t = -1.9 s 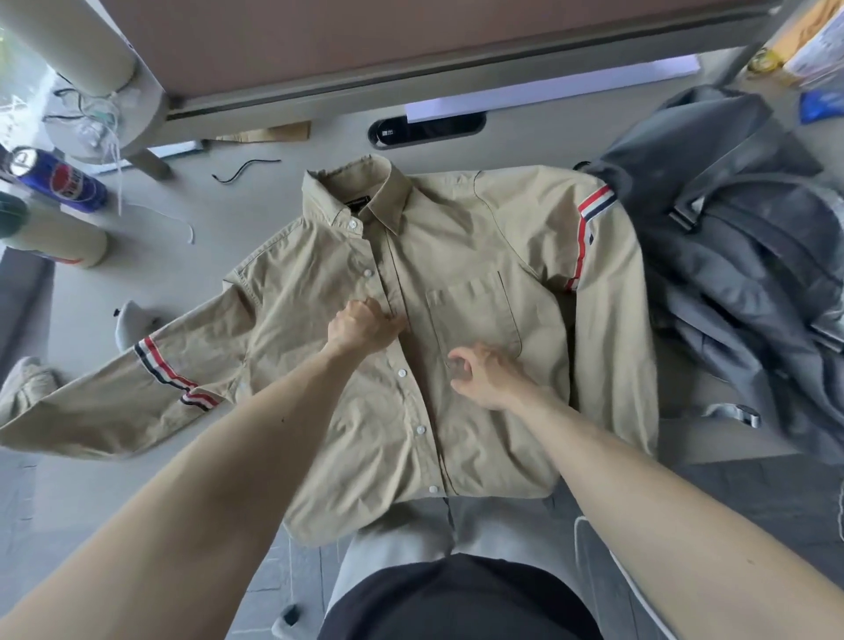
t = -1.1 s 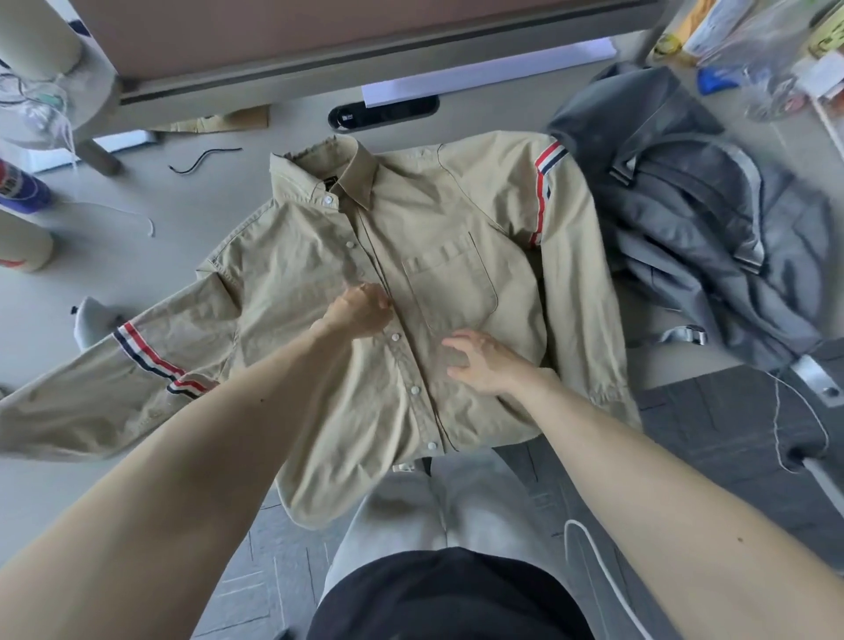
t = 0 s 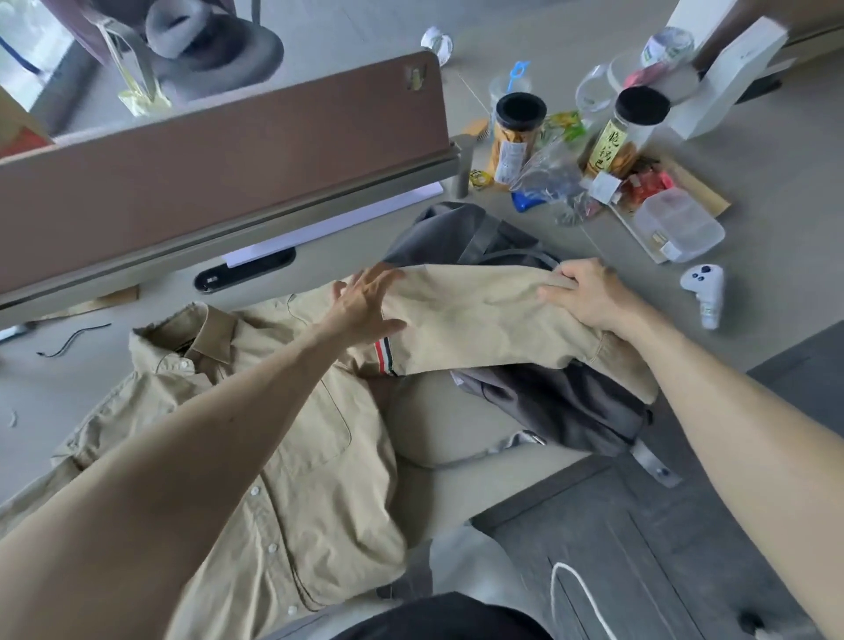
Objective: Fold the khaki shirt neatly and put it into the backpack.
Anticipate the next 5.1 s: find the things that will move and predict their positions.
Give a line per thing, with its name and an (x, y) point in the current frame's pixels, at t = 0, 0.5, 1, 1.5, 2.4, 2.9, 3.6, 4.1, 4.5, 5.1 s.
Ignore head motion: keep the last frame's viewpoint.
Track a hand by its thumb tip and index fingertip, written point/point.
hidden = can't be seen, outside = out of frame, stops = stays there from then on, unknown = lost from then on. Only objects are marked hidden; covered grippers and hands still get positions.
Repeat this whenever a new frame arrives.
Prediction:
khaki button-up shirt: (283, 442) (317, 420) (334, 355) (340, 346) (327, 350) (271, 443) (213, 495) (230, 483) (245, 474) (245, 469)
left hand: (402, 322)/(400, 273) (449, 275)/(438, 266) (512, 306)/(512, 278) (557, 310)/(552, 279) (549, 242)/(541, 259) (357, 278)/(372, 269) (86, 422)/(89, 409) (75, 485)/(87, 476) (71, 492)/(80, 485) (197, 428)/(193, 401)
right hand: (536, 292)/(555, 301) (551, 264)/(557, 260) (583, 287)/(616, 287) (603, 293)/(615, 297) (578, 247)/(583, 265) (381, 314)/(385, 266) (348, 370)/(343, 323) (308, 421)/(294, 384) (307, 433)/(306, 392) (306, 385)/(305, 359)

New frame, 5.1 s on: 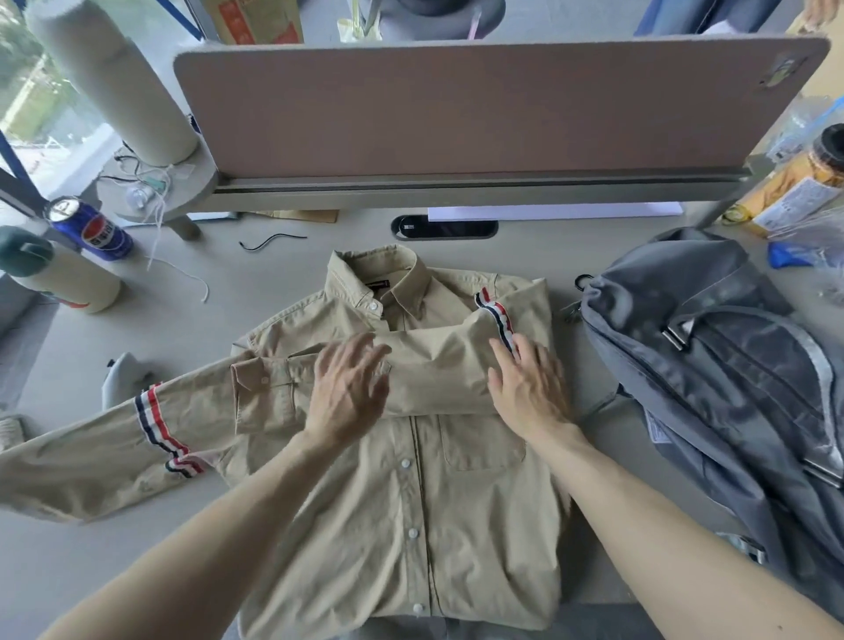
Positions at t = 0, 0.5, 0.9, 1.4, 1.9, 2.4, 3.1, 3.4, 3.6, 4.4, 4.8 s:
khaki button-up shirt: (406, 435) (410, 436) (410, 434) (403, 435) (392, 434) (341, 432) (316, 449) (302, 458) (302, 454) (319, 486) (383, 468)
left hand: (383, 377)/(385, 347) (430, 379)/(409, 338) (423, 375)/(394, 335) (381, 388)/(362, 346) (268, 414)/(249, 377) (4, 509)/outside outside/(8, 450) outside outside (214, 346)/(196, 325) (401, 357)/(396, 348)
right hand: (494, 375)/(498, 346) (485, 365)/(490, 333) (464, 364)/(468, 321) (457, 364)/(455, 332) (393, 375)/(397, 332) (221, 447)/(219, 405) (221, 463)/(224, 419) (230, 463)/(230, 421) (230, 466)/(228, 422) (250, 291)/(253, 311) (439, 338)/(440, 330)

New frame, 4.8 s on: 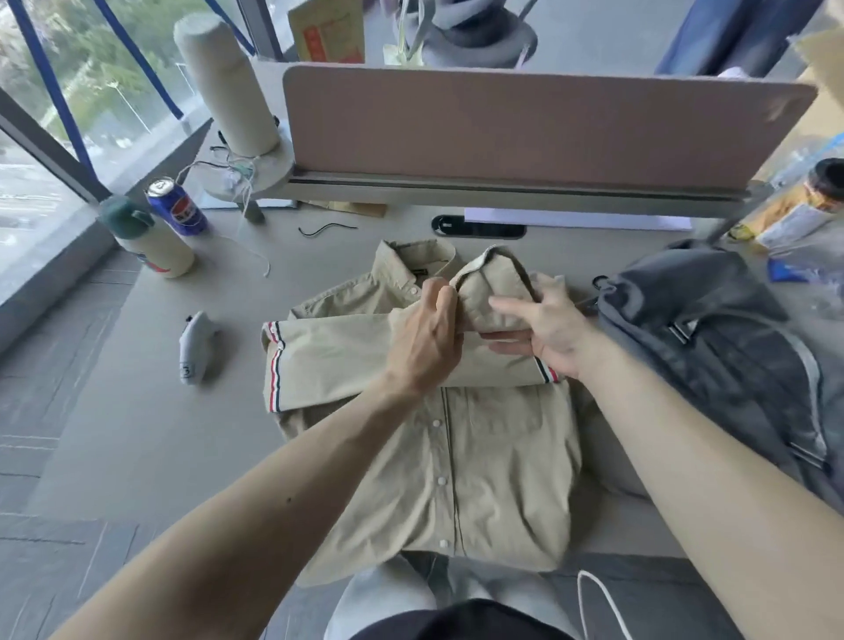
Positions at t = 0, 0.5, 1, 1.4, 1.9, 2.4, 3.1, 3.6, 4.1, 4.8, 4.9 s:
khaki button-up shirt: (435, 402) (440, 401) (441, 399) (437, 395) (436, 396) (432, 396) (428, 391) (426, 418) (422, 468) (425, 529) (424, 536)
left hand: (454, 316)/(450, 308) (403, 384)/(389, 339) (384, 364)/(364, 331) (372, 348)/(350, 318) (361, 358)/(331, 327) (376, 353)/(362, 321) (379, 344)/(362, 310) (312, 510)/(274, 476) (313, 618)/(310, 588) outside outside
right hand: (490, 298)/(490, 292) (542, 327)/(555, 319) (541, 330)/(552, 328) (480, 338)/(484, 314) (499, 351)/(507, 321) (493, 356)/(508, 327) (492, 349)/(508, 322) (511, 517)/(553, 490) (491, 597)/(502, 581) outside outside/(515, 635)

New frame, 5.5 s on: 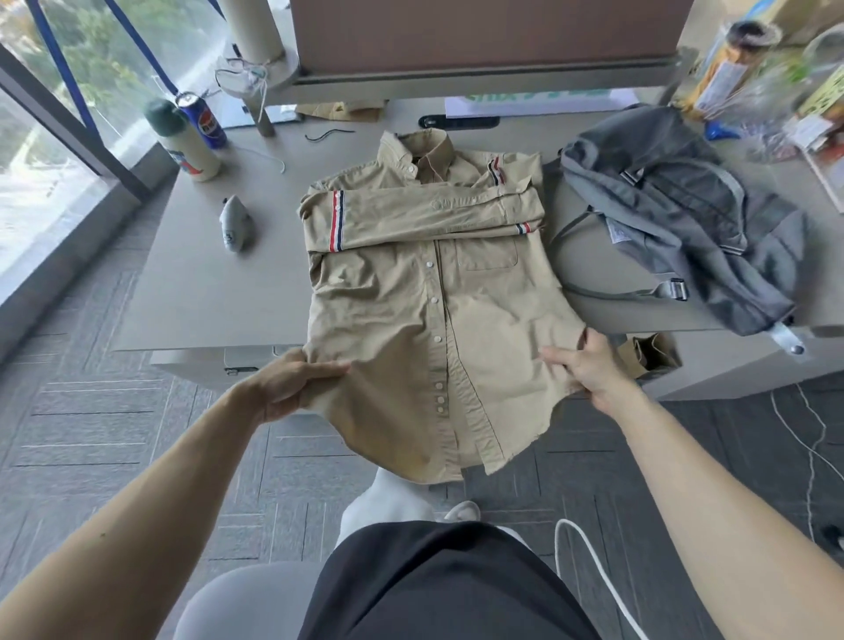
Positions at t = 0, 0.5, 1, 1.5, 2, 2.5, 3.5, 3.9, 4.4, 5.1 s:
khaki button-up shirt: (435, 303) (429, 238) (424, 195) (427, 220) (424, 221) (428, 221) (428, 223) (432, 214) (430, 215) (430, 221)
left hand: (354, 373)/(356, 368) (318, 226)/(326, 202) (320, 146)/(321, 152) (317, 179)/(305, 180) (303, 180)/(304, 177) (362, 203)/(351, 196) (363, 256)/(354, 235) (304, 253)/(308, 262) (317, 291)/(308, 298) (301, 262)/(298, 278)
right hand: (538, 356)/(549, 340) (567, 218)/(540, 202) (513, 133)/(514, 136) (512, 158)/(521, 156) (527, 155)/(527, 157) (481, 185)/(486, 169) (468, 247)/(471, 228) (492, 245)/(501, 229) (482, 249)/(491, 230) (482, 249)/(491, 230)

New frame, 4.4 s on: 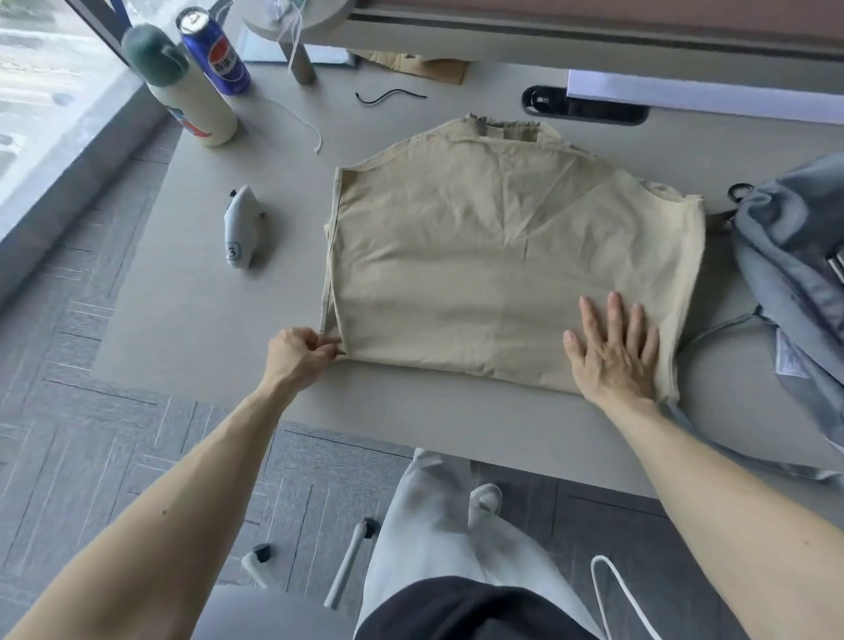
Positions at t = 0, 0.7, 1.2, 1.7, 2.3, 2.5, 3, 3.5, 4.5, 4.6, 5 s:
khaki button-up shirt: (508, 261) (506, 272) (499, 269) (497, 279) (499, 271) (499, 269) (502, 271) (492, 265) (547, 233) (560, 238) (577, 245)
left hand: (335, 350)/(323, 359) (320, 308)/(311, 337) (473, 234)/(469, 192) (408, 201)/(390, 170) (441, 257)/(437, 220) (441, 276)/(436, 236) (366, 274)/(318, 245) (365, 274)/(353, 254) (525, 225)/(526, 119) (568, 230)/(557, 130) (655, 294)/(643, 227)
right hand: (573, 336)/(590, 303) (572, 336)/(590, 303) (522, 246)/(540, 207) (602, 235)/(629, 208) (542, 271)/(560, 235) (532, 290)/(547, 255) (546, 310)/(561, 276) (468, 303)/(486, 263) (535, 298)/(546, 257) (582, 300)/(591, 264) (679, 248)/(626, 268)

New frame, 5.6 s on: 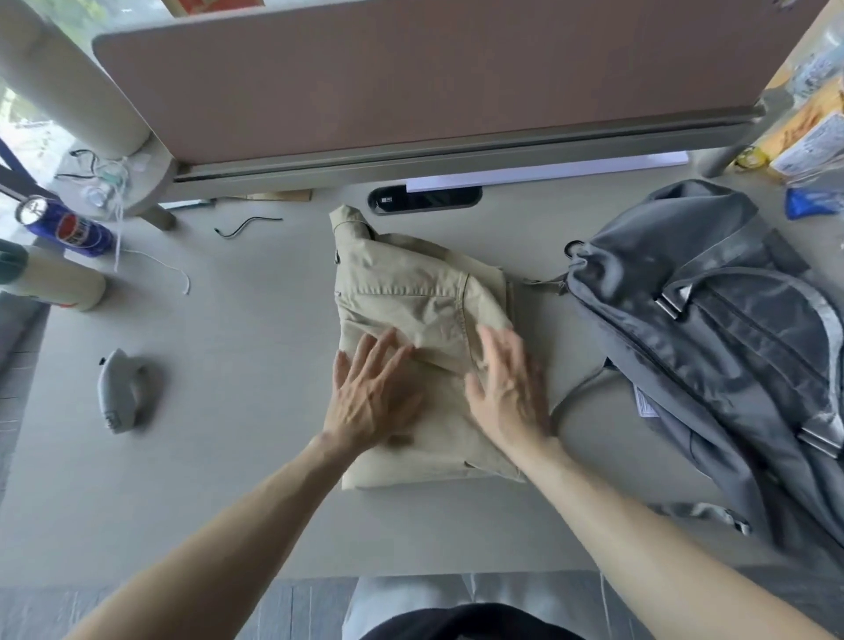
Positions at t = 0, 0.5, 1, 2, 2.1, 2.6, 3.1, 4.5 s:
khaki button-up shirt: (425, 359) (423, 356) (423, 351) (419, 357) (420, 357) (416, 349) (417, 348) (392, 382)
left hand: (419, 393)/(409, 344) (413, 402)/(407, 355) (417, 474)/(399, 387) (405, 283)/(399, 245) (410, 285)/(403, 242) (409, 325)/(403, 290) (407, 376)/(400, 326) (332, 395)/(342, 374)
right hand: (472, 376)/(485, 331) (436, 433)/(444, 380) (424, 454)/(436, 379) (418, 333)/(444, 284) (420, 332)/(445, 282) (419, 339)/(434, 296) (412, 387)/(422, 335) (404, 410)/(405, 393)

